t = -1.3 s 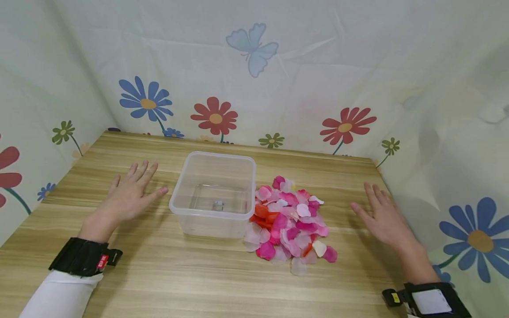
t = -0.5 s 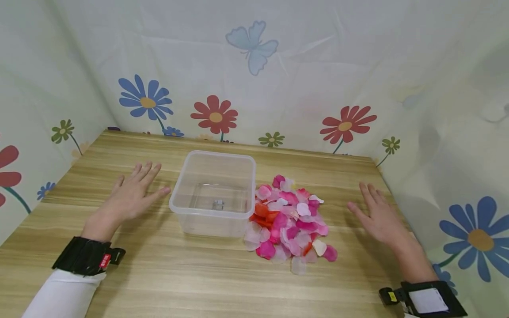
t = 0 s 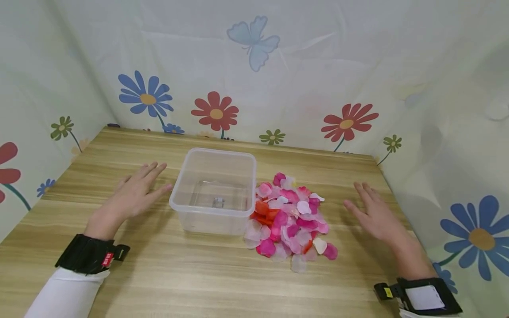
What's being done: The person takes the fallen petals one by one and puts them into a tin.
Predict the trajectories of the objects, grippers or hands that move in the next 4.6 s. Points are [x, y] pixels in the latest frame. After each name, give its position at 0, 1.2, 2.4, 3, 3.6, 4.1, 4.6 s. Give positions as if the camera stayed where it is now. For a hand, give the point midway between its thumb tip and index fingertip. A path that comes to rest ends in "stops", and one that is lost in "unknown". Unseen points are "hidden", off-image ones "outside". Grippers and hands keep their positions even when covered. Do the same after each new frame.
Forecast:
left hand: [176, 174] [198, 200] [203, 195] stops
right hand: [350, 191] [321, 202] [286, 216] [284, 218] [288, 220] [287, 213] [277, 214]

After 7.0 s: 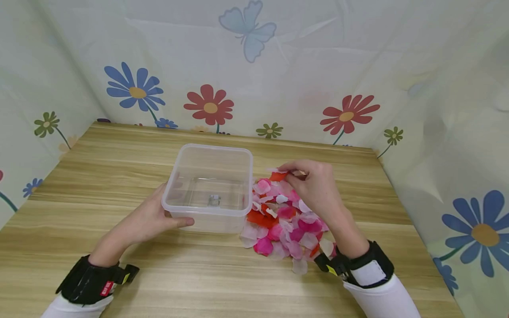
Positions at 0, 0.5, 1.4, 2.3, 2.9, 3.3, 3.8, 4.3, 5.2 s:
bunch of red and pale pink petals: [278, 176] [266, 172] [245, 175] [232, 178] [229, 181] [226, 207] stops
right hand: [284, 173] [271, 169] [251, 170] [237, 176] [234, 177] [235, 177] [249, 167] [270, 173] [284, 194]

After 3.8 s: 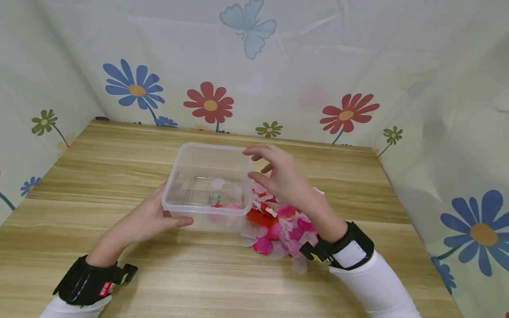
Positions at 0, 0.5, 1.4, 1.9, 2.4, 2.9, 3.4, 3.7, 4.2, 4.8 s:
bunch of pink and white petals: [285, 192] [285, 192] [285, 192] [285, 190] [288, 190] [289, 187] [289, 182] [288, 177] [287, 174] [282, 169]
right hand: [250, 166] [271, 172] [284, 193] [284, 196] [288, 195] [288, 191] [289, 184] [289, 179] [290, 173] [284, 170]

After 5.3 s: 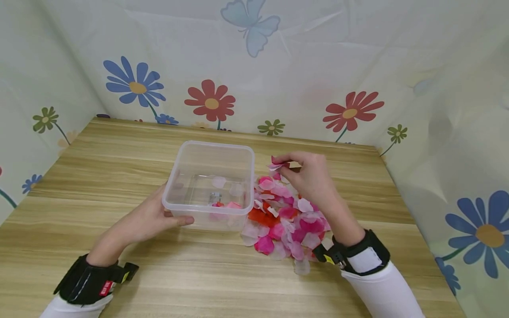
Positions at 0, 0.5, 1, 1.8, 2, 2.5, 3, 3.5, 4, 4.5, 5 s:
bunch of pink and white petals: [276, 165] [263, 165] [243, 175] [234, 178] [230, 184] [234, 192] stops
right hand: [278, 165] [265, 165] [247, 176] [236, 182] [236, 182] [241, 180] [257, 177] [274, 191] [285, 215] stops

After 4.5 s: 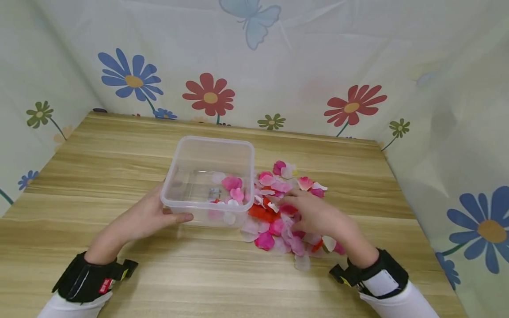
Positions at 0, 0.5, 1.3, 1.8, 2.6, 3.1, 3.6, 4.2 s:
bunch of magenta, red and white petals: [287, 209] [287, 210] [286, 205] [288, 200] [287, 191] [284, 184] [279, 177] [270, 165]
right hand: [286, 215] [286, 214] [289, 205] [292, 200] [292, 187] [288, 180] [284, 171] [274, 159]

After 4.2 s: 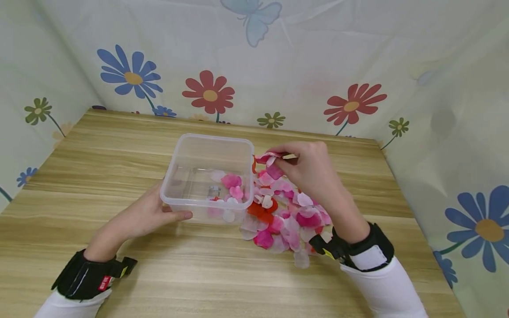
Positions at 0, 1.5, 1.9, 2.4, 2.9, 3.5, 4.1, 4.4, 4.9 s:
bunch of magenta, red and white petals: [270, 163] [234, 156] [230, 157] [232, 162] [220, 189] stops
right hand: [273, 158] [239, 151] [235, 151] [235, 160] [239, 156] [269, 159] [266, 192] [261, 196] [261, 199]

